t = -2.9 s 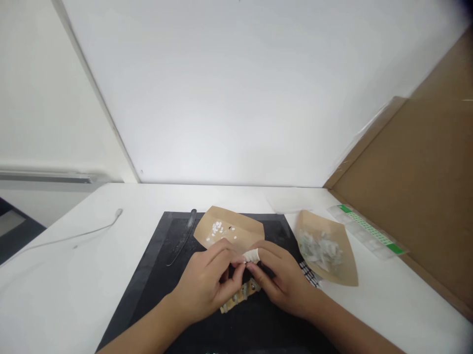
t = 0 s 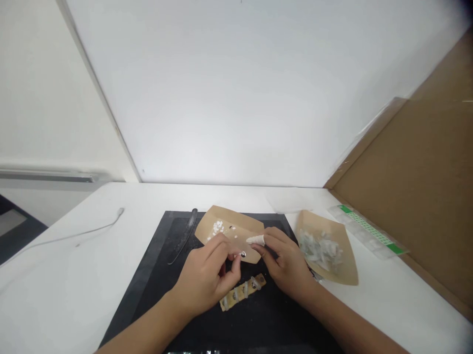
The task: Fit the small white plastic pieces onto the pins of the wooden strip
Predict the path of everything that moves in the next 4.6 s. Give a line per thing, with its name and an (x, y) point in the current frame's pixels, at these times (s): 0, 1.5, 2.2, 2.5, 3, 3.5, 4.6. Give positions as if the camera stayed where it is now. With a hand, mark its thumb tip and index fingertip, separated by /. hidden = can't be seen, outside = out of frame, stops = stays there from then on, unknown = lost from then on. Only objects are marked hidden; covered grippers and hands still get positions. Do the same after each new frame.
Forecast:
small shiny black-and-white piece: (242, 254) (241, 252) (238, 245) stops
left hand: (235, 257)/(238, 259) (233, 254)/(237, 256) (231, 247)/(235, 245) stops
right hand: (255, 243)/(252, 248) (270, 274)/(250, 288) (263, 286)/(244, 292) (256, 293)/(243, 298) (255, 317)/(227, 303) (258, 302)/(231, 287) (252, 312)/(241, 309)

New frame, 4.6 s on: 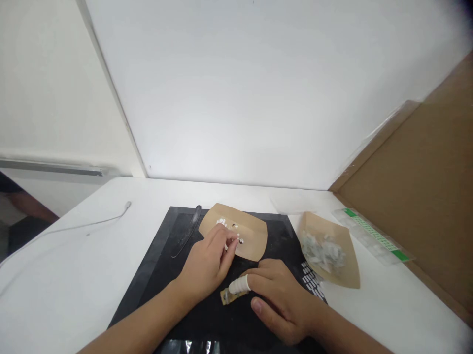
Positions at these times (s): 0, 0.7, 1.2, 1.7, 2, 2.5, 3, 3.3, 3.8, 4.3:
right hand: (253, 306)/(241, 304) (251, 289)/(249, 296) (266, 280)/(263, 292) (267, 277)/(275, 293) (255, 286)/(253, 271) (235, 311)/(241, 284) (236, 300)/(241, 289) (238, 304)/(242, 282) (241, 306)/(252, 280) (243, 300)/(249, 281)

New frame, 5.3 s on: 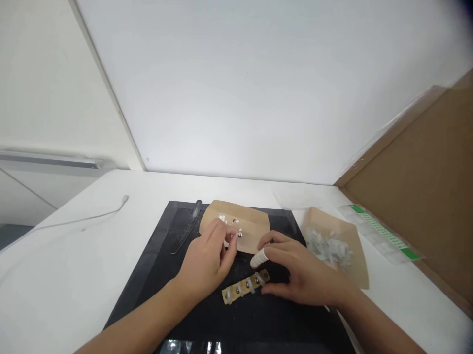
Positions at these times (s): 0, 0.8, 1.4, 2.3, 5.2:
small shiny black-and-white piece: (240, 235) (249, 252) (257, 272) (261, 276) (257, 266)
left hand: (233, 238)/(236, 237) (240, 249)/(243, 255) (249, 273)/(256, 274) (254, 283)/(260, 274) unknown
right hand: (264, 292)/(260, 271) (269, 257)/(265, 244) (256, 276)/(260, 280) (267, 274)/(264, 283) (262, 266)/(269, 271)

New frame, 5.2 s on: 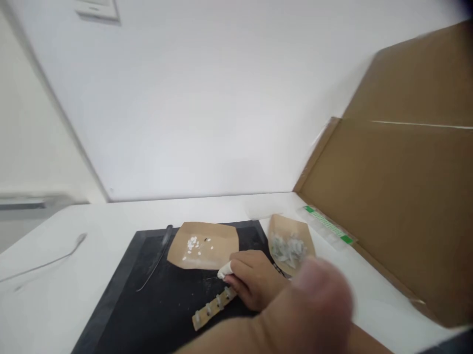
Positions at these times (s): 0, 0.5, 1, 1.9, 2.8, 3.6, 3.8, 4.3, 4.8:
small shiny black-and-white piece: (223, 278) (227, 262) (227, 262) (223, 262) (223, 268) (221, 268) (222, 268) (224, 268) (223, 264)
right hand: (227, 276)/(235, 280) (230, 265)/(234, 275) (231, 262)/(228, 268) (228, 265)/(231, 274) (228, 270)/(241, 278) (225, 273)/(232, 280) (223, 274)/(227, 282) (224, 273)/(227, 282) (225, 268)/(230, 278)

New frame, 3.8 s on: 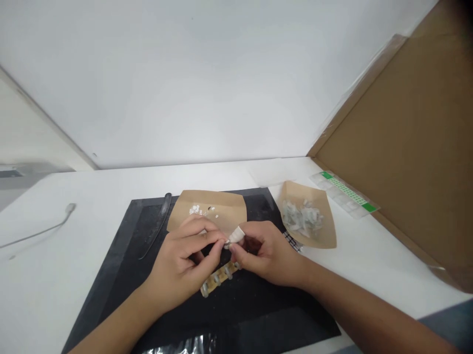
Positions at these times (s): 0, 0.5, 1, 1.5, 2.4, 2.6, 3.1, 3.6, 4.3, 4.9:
left hand: (221, 242)/(230, 246) (223, 242)/(232, 243) (222, 239)/(232, 239) (222, 239)/(231, 238) (220, 239)/(228, 241) (221, 239)/(229, 241) (225, 242)/(233, 245) (227, 246)/(234, 247) (223, 247)/(228, 249) (225, 244)/(230, 234)
right hand: (230, 249)/(234, 257) (230, 248)/(234, 256) (232, 243)/(238, 252) (233, 243)/(245, 254) (229, 246)/(236, 255) (230, 246)/(233, 254) (234, 243)/(245, 256) (237, 242)/(247, 256) (229, 255)/(231, 255) (237, 238)/(232, 238)

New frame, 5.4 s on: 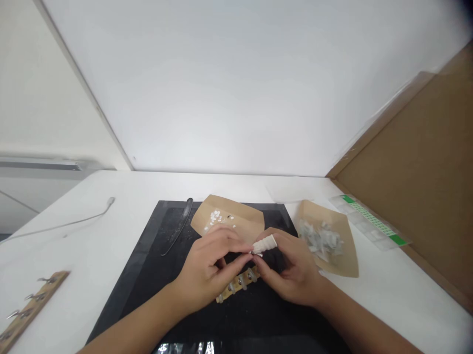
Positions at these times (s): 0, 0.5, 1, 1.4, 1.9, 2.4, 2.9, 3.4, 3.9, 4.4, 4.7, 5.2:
small shiny black-and-white piece: (253, 253) (249, 248) (246, 249) (246, 251) (244, 252) (243, 253) (246, 252) (249, 249) (250, 253) stops
left hand: (248, 255)/(256, 249) (244, 250)/(251, 247) (241, 250)/(247, 249) (240, 250)/(245, 252) (239, 250)/(244, 254) (238, 250)/(243, 256) (240, 251)/(244, 258) (242, 252)/(249, 250) (243, 257)/(250, 255) (243, 255)/(250, 251) (242, 255)/(251, 251) (240, 257)/(248, 256)
right hand: (257, 258)/(256, 255) (255, 252)/(255, 255) (253, 253)/(256, 259) (252, 255)/(255, 261) (250, 257)/(252, 261) (249, 257)/(253, 264) (248, 255)/(249, 257) (253, 250)/(253, 252) (252, 255)/(252, 263) stops

